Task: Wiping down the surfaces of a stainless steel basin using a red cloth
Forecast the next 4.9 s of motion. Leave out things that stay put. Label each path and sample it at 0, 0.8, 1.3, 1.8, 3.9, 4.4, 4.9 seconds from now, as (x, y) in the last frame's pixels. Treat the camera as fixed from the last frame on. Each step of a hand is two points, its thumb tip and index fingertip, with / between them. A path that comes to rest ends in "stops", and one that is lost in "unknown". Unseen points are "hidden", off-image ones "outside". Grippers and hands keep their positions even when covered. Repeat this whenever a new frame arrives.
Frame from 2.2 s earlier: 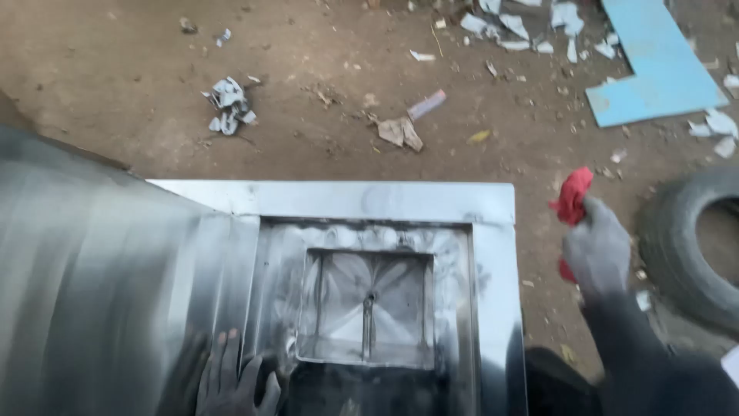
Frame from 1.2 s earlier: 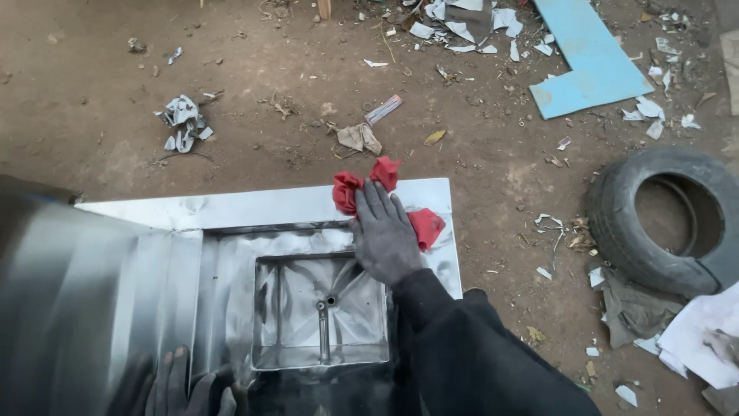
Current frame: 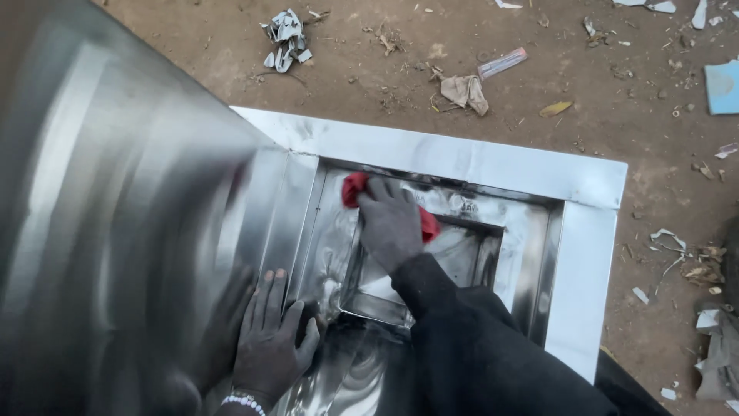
red cloth: (381, 203) (452, 238) (438, 240) (483, 220) (538, 219) (490, 281) (454, 280)
right hand: (363, 217)/(361, 207) (477, 203)/(476, 196) (461, 205)/(454, 199) (489, 210)/(489, 206) (534, 224)/(533, 217) (525, 226)/(498, 254) (501, 292)/(456, 289)

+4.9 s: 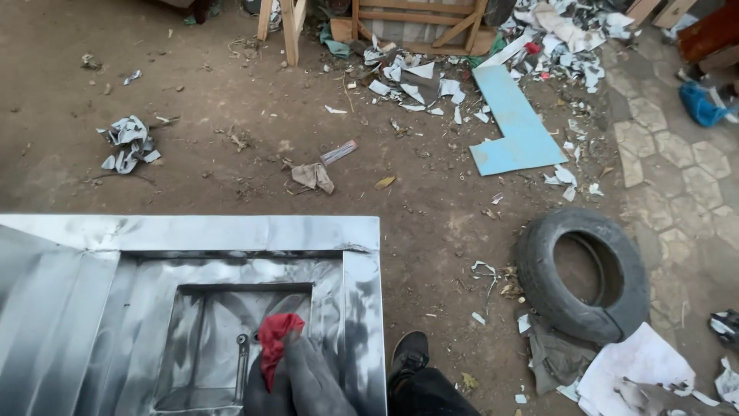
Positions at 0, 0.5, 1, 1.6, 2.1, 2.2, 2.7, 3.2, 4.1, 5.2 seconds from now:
red cloth: (277, 340) (335, 269) (343, 372) (343, 378) (343, 265) (339, 267) (156, 266) (176, 287) (208, 282) (199, 250)
left hand: (284, 359)/(273, 348) (343, 278)/(344, 288) (346, 379)/(352, 380) (345, 411)/(349, 370) (344, 284)/(345, 281) (338, 283)/(340, 273) (172, 278)/(170, 285) (162, 278)/(166, 276) (202, 283)/(212, 293) (159, 246)/(181, 250)
right hand: (295, 335)/(270, 346) (364, 287)/(375, 297) (373, 282)/(387, 302) (377, 281)/(390, 302) (378, 278)/(394, 302) (381, 279)/(395, 304) (383, 279)/(399, 304) (378, 278)/(396, 304) (381, 280)/(394, 306) (377, 277)/(389, 305)

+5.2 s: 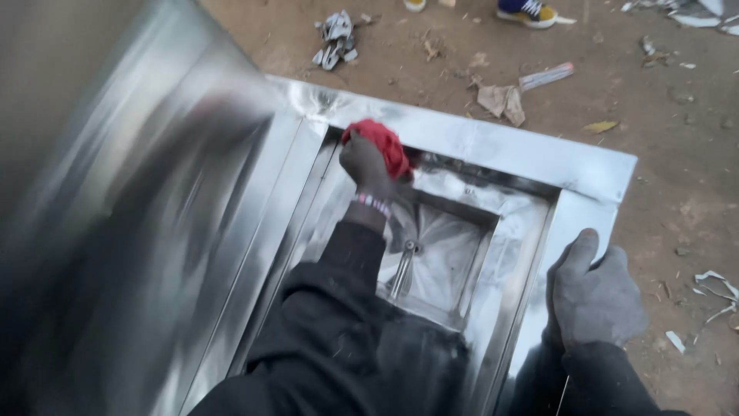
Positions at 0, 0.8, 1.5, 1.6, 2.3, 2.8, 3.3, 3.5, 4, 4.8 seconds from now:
red cloth: (381, 146) (366, 210) (376, 250) (351, 263) (379, 280) (384, 267) (397, 231) (393, 218) (425, 212) (450, 234)
left hand: (351, 132)/(366, 142) (354, 189)/(363, 203) (364, 244)/(376, 238) (340, 254)/(346, 241) (378, 264)/(374, 268) (372, 256)/(374, 254) (389, 235)/(391, 228) (383, 226)/(388, 209) (423, 217)/(425, 203) (449, 247)/(442, 236)
right hand: (594, 231)/(590, 271) (599, 233)/(596, 270) (601, 232)/(600, 271) (598, 231)/(593, 269) (597, 232)/(592, 265) (600, 234)/(595, 263) (595, 234)/(592, 261) (596, 232)/(589, 262) (593, 230)/(587, 262) (559, 259)/(577, 280)

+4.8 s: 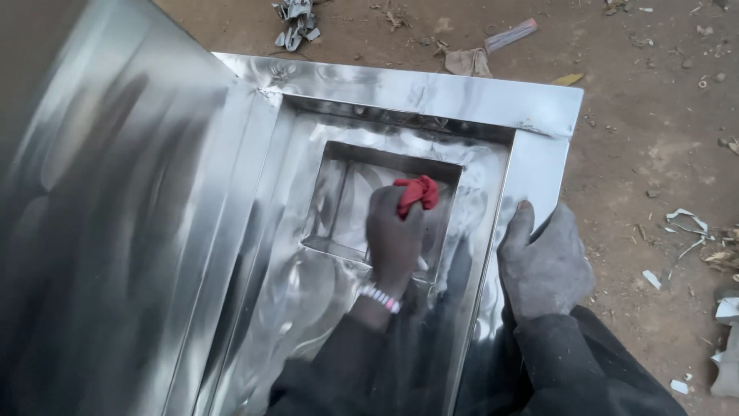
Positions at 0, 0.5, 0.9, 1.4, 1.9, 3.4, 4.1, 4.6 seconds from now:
red cloth: (417, 194) (430, 177) (432, 206) (440, 195) (388, 206) (433, 257) (350, 207) (386, 231)
left hand: (417, 206)/(410, 196) (421, 181)/(417, 181) (426, 203)/(422, 206) (438, 197)/(441, 194) (415, 225)/(413, 224) (429, 251)/(424, 249) (343, 214)/(356, 218) (389, 229)/(380, 232)
right hand: (519, 201)/(540, 221) (522, 201)/(540, 227) (519, 201)/(534, 228) (521, 200)/(537, 228) (526, 202)/(539, 227) (535, 201)/(545, 235) stops

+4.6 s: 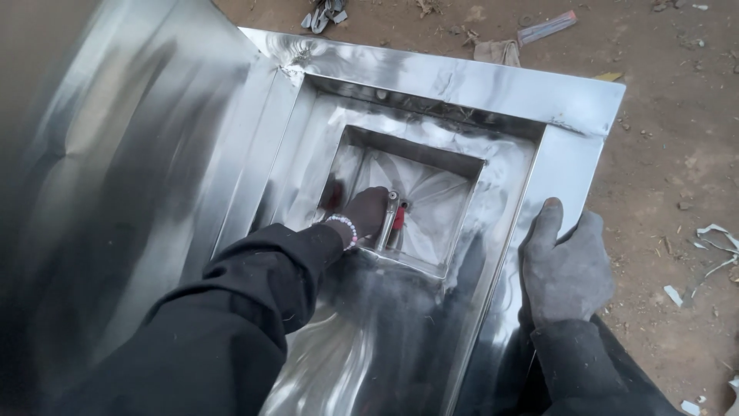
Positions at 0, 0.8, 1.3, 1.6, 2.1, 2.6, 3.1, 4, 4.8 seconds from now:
red cloth: (397, 217) (373, 210) (376, 204) (375, 202) (397, 192) (393, 174) (405, 202) (358, 225) hidden
left hand: (401, 216)/(391, 218) (371, 202)/(367, 205) (373, 207)/(379, 196) (368, 191)/(373, 190) (401, 192)/(401, 196) (390, 173)/(397, 164) (407, 210)/(410, 201) (345, 209)/(345, 205) (308, 163)/(288, 121)
right hand: (555, 200)/(562, 234) (552, 198)/(559, 223) (545, 192)/(559, 225) (543, 194)/(556, 227) (546, 192)/(558, 227) (544, 193)/(555, 230) (547, 193)/(557, 229) (401, 241)/(428, 180) (433, 247)/(437, 248)

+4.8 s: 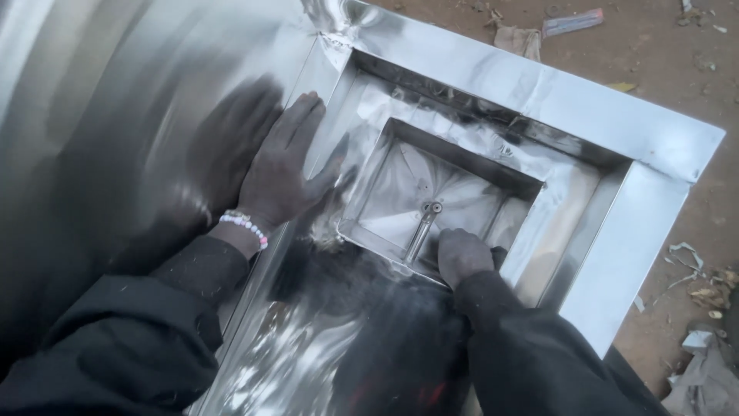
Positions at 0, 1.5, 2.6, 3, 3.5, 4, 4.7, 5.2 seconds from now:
red cloth: hidden (433, 246) (445, 200) (436, 226) (413, 222) (446, 181) (468, 189) (430, 204)
left hand: (342, 157)/(325, 104) (342, 155)/(335, 121) (343, 152)/(335, 127) (344, 154)/(334, 131) (342, 153)/(333, 132) stops
right hand: (444, 248)/(445, 248) (444, 246)/(441, 237) (443, 208)/(450, 202) (441, 226)/(442, 228) (424, 210)/(420, 210) (441, 177)/(450, 171) (470, 203)/(479, 193) (428, 208)/(433, 198)

